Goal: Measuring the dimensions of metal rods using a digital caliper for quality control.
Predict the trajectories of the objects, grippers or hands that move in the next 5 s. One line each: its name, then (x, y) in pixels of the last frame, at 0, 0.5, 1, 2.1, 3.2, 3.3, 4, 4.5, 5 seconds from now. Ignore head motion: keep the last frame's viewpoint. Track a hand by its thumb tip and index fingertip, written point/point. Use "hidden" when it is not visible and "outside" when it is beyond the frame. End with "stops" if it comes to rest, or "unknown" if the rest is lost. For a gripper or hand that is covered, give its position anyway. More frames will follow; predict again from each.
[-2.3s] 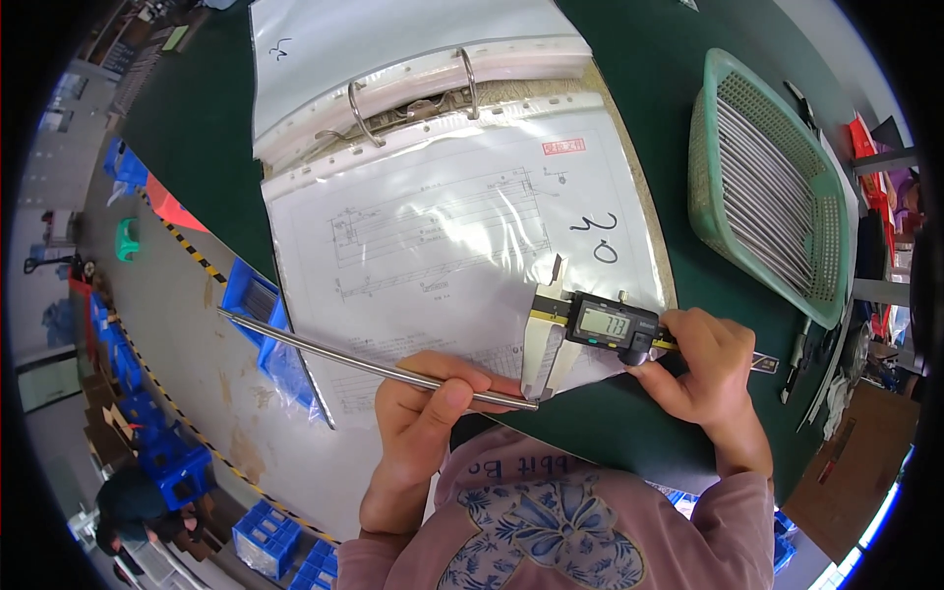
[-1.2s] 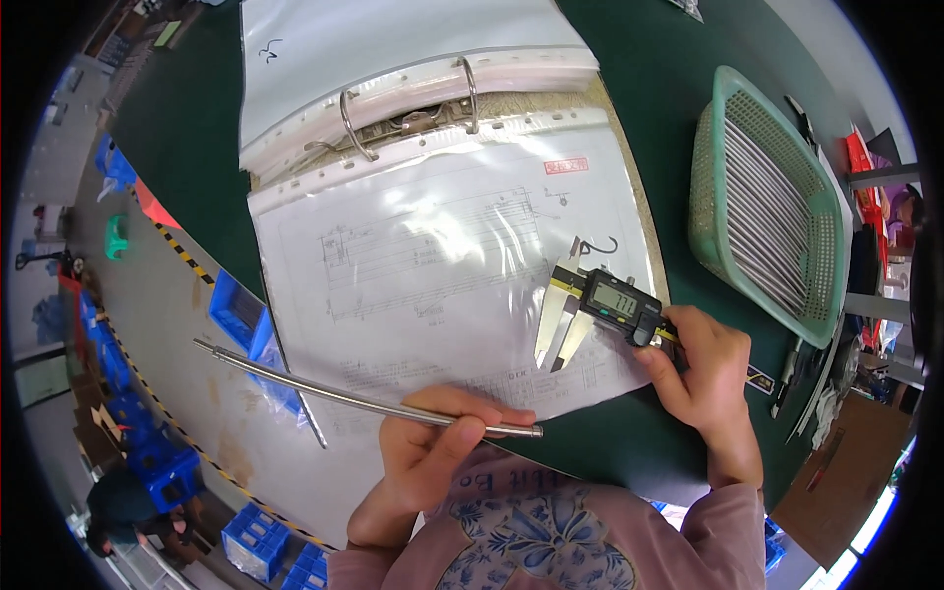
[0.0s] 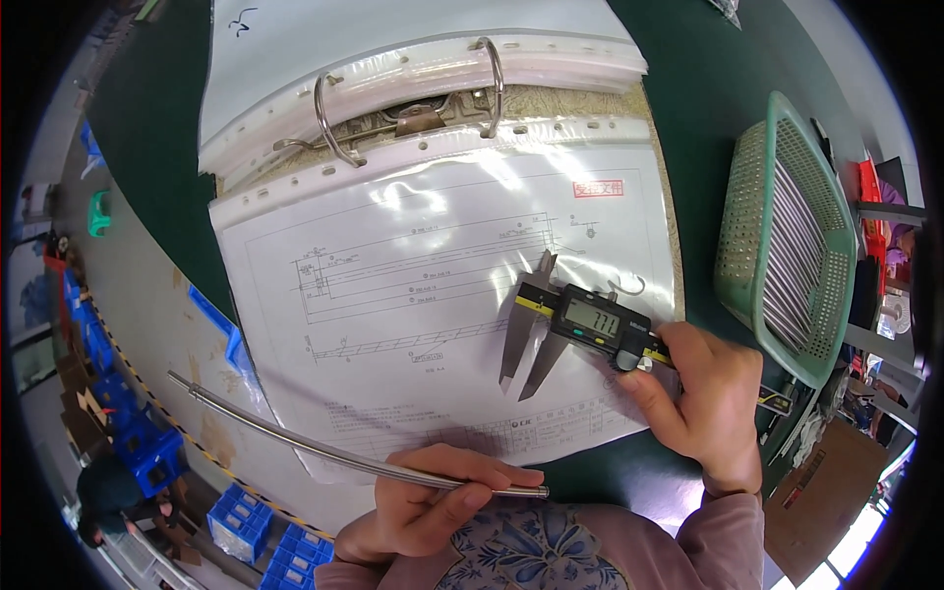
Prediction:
steel rod: (351, 462) (351, 464) (351, 465) (350, 467) (322, 428) (322, 426) (351, 453) (429, 369) (464, 286)
digital caliper: (602, 324) (605, 328) hidden (607, 331) outside outside (634, 406) (682, 305) (705, 218)

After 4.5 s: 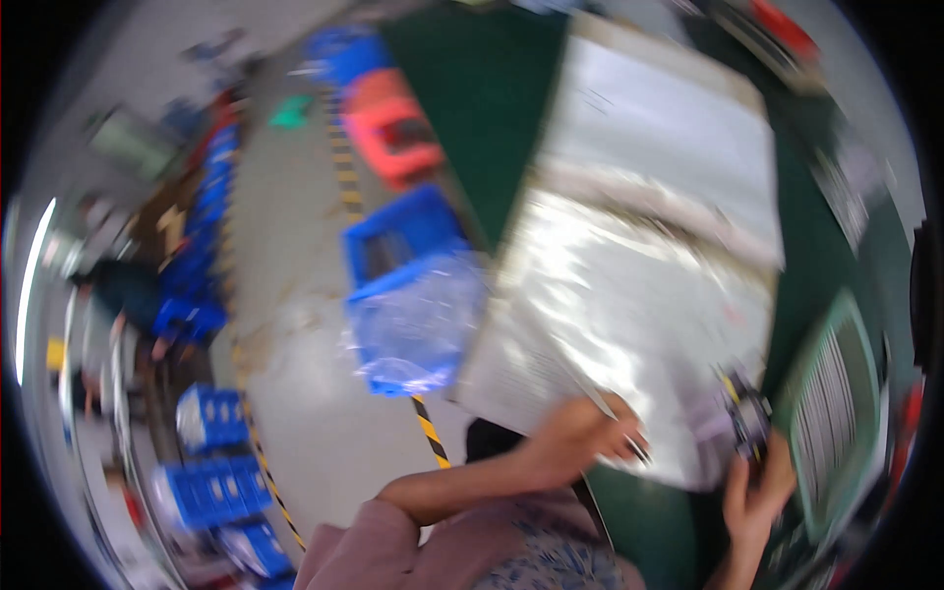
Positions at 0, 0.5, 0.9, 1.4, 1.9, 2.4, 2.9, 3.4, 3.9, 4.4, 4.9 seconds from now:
steel rod: (586, 386) (630, 350) (636, 341) (643, 303) (664, 323) stops
digital caliper: (748, 420) (780, 372) (780, 365) (789, 398) (796, 428) (774, 439) (764, 443) (760, 445) stops
left hand: (630, 418)/(634, 429) (667, 430)/(679, 408) (667, 424)/(681, 412) (688, 419)/(694, 415) (698, 399)/(709, 391) (699, 416)/(703, 398) (691, 402)/(699, 389) stops
right hand: (743, 457)/(763, 431) (773, 429)/(791, 408) (770, 452)/(791, 417) (777, 430)/(791, 421) (773, 460)/(800, 484) (753, 471)/(786, 488) (751, 473)/(783, 456) (747, 475)/(778, 459) (744, 472)/(775, 468) stops

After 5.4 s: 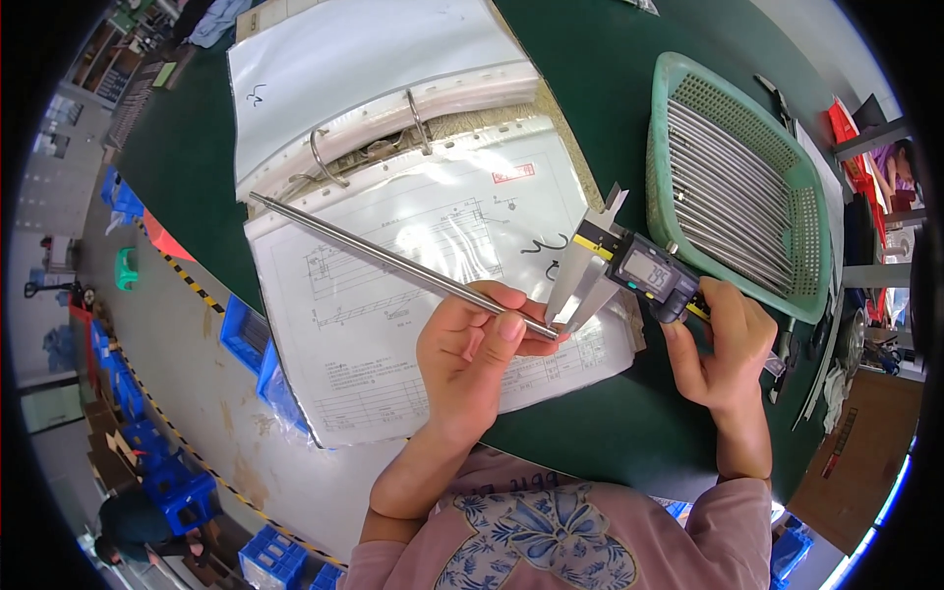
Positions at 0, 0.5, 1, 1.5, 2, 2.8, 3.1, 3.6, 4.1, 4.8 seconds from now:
steel rod: (406, 267) (407, 267) (399, 270) (318, 504) (332, 480) (386, 359) (466, 450) (497, 451) (456, 428) (400, 384)
digital caliper: (652, 276) (652, 279) (641, 275) (618, 294) (614, 309) (614, 304) (611, 317) (629, 310) (628, 311) (544, 302)
left hand: (510, 321)/(519, 294) (508, 320)/(516, 293) (502, 317)/(507, 293) (462, 439)/(459, 430) (479, 429)/(470, 418) (367, 491)/(377, 465) (383, 511)/(405, 492) (396, 503)/(424, 498) (445, 472)/(462, 426) (463, 398)/(449, 371)
right hand: (665, 319)/(697, 288) (661, 327)/(704, 303) (654, 321)/(697, 300) (641, 333)/(662, 307) (625, 344)/(669, 329) (633, 343)/(664, 325) (622, 353)/(639, 333) (631, 381)/(632, 380) (617, 392)/(621, 398) (568, 373)/(566, 401)

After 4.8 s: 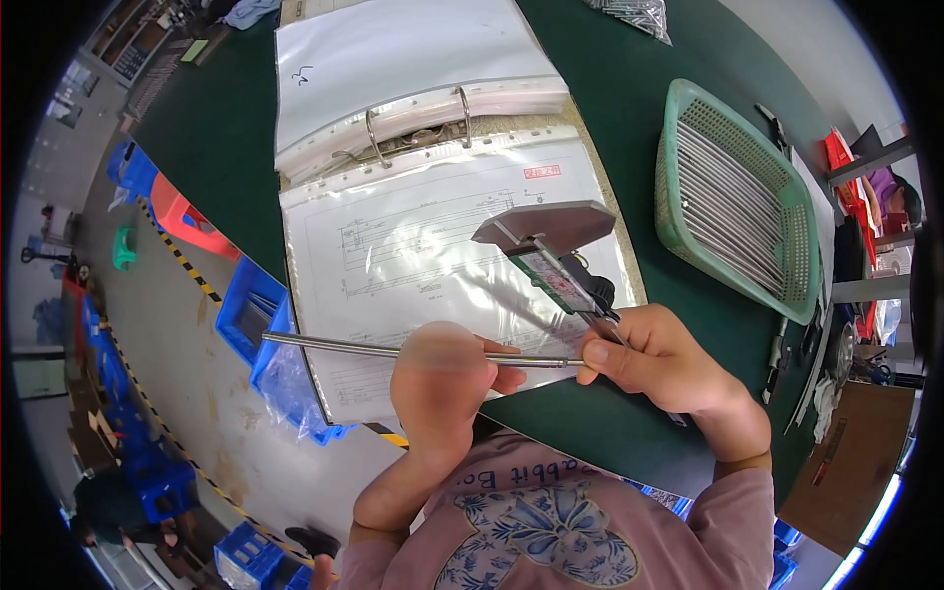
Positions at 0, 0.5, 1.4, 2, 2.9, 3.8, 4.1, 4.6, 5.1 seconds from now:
steel rod: (425, 354) (429, 344) (401, 350) (400, 349) (398, 351) (403, 343) (404, 345) (395, 350) (397, 350)
digital caliper: (565, 283) (553, 285) (618, 312) (615, 317) (598, 322) (616, 316) (620, 312) (597, 319) (604, 318)
left hand: (486, 370)/(473, 344) (522, 371)/(495, 333) (495, 384)/(466, 356) (496, 387)/(466, 359) (486, 386)/(456, 356) (501, 382)/(476, 356) (510, 382)/(482, 362) (489, 384)/(460, 356) (487, 385)/(458, 355)
right hand: (586, 348)/(581, 379) (578, 348)/(577, 380) (630, 348)/(655, 297) (628, 353)/(655, 311) (620, 353)/(665, 335) (626, 352)/(658, 327) (634, 349)/(665, 325) (620, 350)/(659, 332) unknown

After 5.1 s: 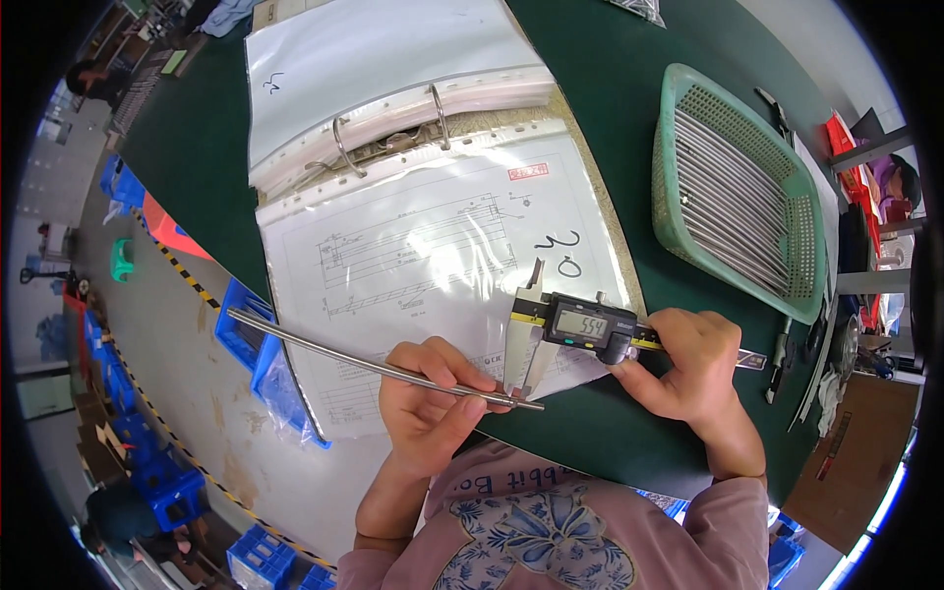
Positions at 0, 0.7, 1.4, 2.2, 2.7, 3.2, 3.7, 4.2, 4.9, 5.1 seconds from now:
left hand: (477, 401)/(446, 373) (497, 401)/(466, 377) (479, 404)/(448, 375) unknown

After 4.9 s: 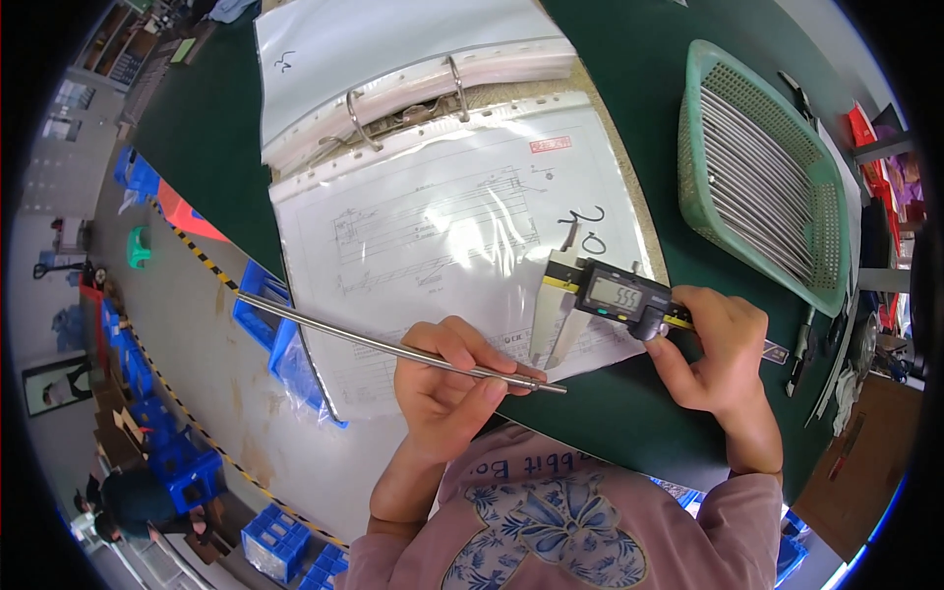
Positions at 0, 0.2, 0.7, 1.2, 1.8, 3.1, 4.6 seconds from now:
left hand: (499, 381)/(466, 354) (498, 376)/(465, 348) (501, 375)/(467, 349) (497, 374)/(463, 349) (520, 378)/(490, 351) (517, 383)/(484, 357) (501, 374)/(464, 347)
right hand: (645, 341)/(675, 304) (643, 345)/(675, 309) (635, 346)/(682, 318) (631, 342)/(693, 335) (642, 343)/(687, 320) (651, 343)/(685, 317) (647, 341)/(672, 282)

